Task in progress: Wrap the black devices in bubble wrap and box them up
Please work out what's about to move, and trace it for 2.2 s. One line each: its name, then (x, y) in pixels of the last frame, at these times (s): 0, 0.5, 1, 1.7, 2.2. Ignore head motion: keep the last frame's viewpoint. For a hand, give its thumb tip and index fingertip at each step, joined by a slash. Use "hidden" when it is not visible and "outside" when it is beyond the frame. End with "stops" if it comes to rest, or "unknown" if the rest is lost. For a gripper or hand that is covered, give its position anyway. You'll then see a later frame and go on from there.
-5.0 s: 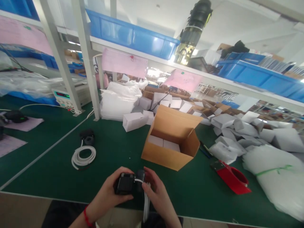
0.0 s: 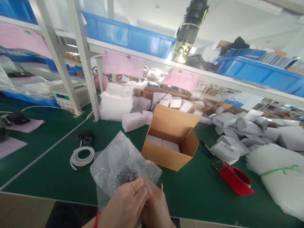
black device with white cable: (128, 177) (128, 172) (128, 167) (131, 163) (136, 166)
bubble wrap bag: (124, 163) (134, 174) (137, 176) (136, 177) (141, 175)
bubble wrap bag: (104, 190) (104, 170) stops
left hand: (140, 196)/(148, 201) (128, 210)/(141, 207) (132, 194)/(138, 198) (120, 181)/(129, 183) (131, 187)/(136, 190)

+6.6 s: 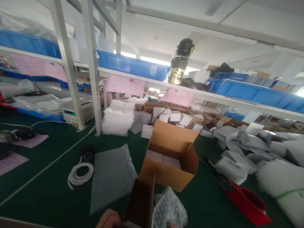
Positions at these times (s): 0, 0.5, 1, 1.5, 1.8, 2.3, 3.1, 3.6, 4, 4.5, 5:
black device with white cable: hidden hidden hidden (145, 198) (150, 198) (149, 194) (153, 195) (152, 189) (146, 185) (143, 185) (142, 188)
bubble wrap bag: hidden hidden hidden (144, 197) (150, 196) (149, 193) (146, 192) (141, 190) (138, 188) (134, 185) (133, 188)
small white cardboard box: hidden (147, 204) (148, 196) (149, 202) (151, 203) (154, 197) (154, 198) (149, 188) (143, 185) (141, 184) (139, 184)

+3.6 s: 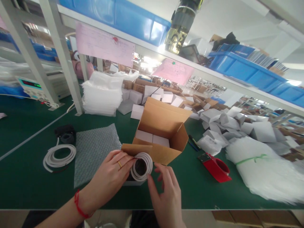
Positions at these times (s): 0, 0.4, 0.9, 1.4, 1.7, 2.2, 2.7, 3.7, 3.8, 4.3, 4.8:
black device with white cable: (140, 168) (134, 165) (131, 165) (129, 168) (129, 168) (129, 170) (126, 172) (123, 172) (122, 172) (117, 174) (131, 173)
bubble wrap bag: (128, 170) (125, 168) (121, 166) (119, 168) hidden hidden hidden hidden hidden hidden hidden
small white cardboard box: (136, 168) (130, 165) (128, 164) (126, 165) (126, 165) (127, 167) (126, 167) (124, 168) (124, 167) (123, 166) (132, 170)
left hand: (132, 166)/(137, 161) (126, 159)/(131, 156) (124, 185)/(133, 179) (128, 189)/(134, 182) (126, 188)/(135, 182) (120, 189)/(130, 186) (114, 190)/(124, 190) (108, 197)/(122, 193) (103, 195)/(117, 189) (107, 174)/(109, 166) (120, 185)/(122, 173)
right hand: (150, 173)/(151, 168) (145, 164)/(140, 159) (141, 157)/(140, 162) (142, 162)/(139, 161) (141, 161)/(140, 166) (139, 164)/(137, 159) (136, 181)/(130, 187) (129, 183)/(123, 189) (129, 181)/(123, 189) (118, 172)/(110, 169) (147, 158)/(145, 155)

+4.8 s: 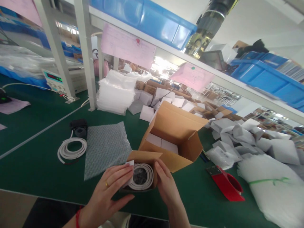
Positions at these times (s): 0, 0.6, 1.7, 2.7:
small white cardboard box: (141, 174) (140, 185) (138, 189) (137, 190)
left hand: (129, 188)/(133, 175) (128, 196)/(133, 189) (129, 199)/(144, 182) (127, 201)/(144, 187)
right hand: (157, 163)/(154, 158) (140, 185)/(137, 176) (137, 208)/(134, 189) (135, 208)/(136, 190)

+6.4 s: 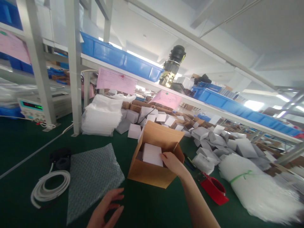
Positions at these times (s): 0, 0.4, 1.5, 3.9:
black device with white cable: (60, 160) (60, 160) (62, 163) outside
small white cardboard box: (152, 155) (149, 155) (148, 165) (148, 165)
left hand: (120, 200)/(123, 185) (136, 175)/(133, 160) (65, 167)/(60, 158) outside
right hand: (160, 154)/(160, 163) (156, 153)/(159, 162) (116, 214)/(109, 208) unknown

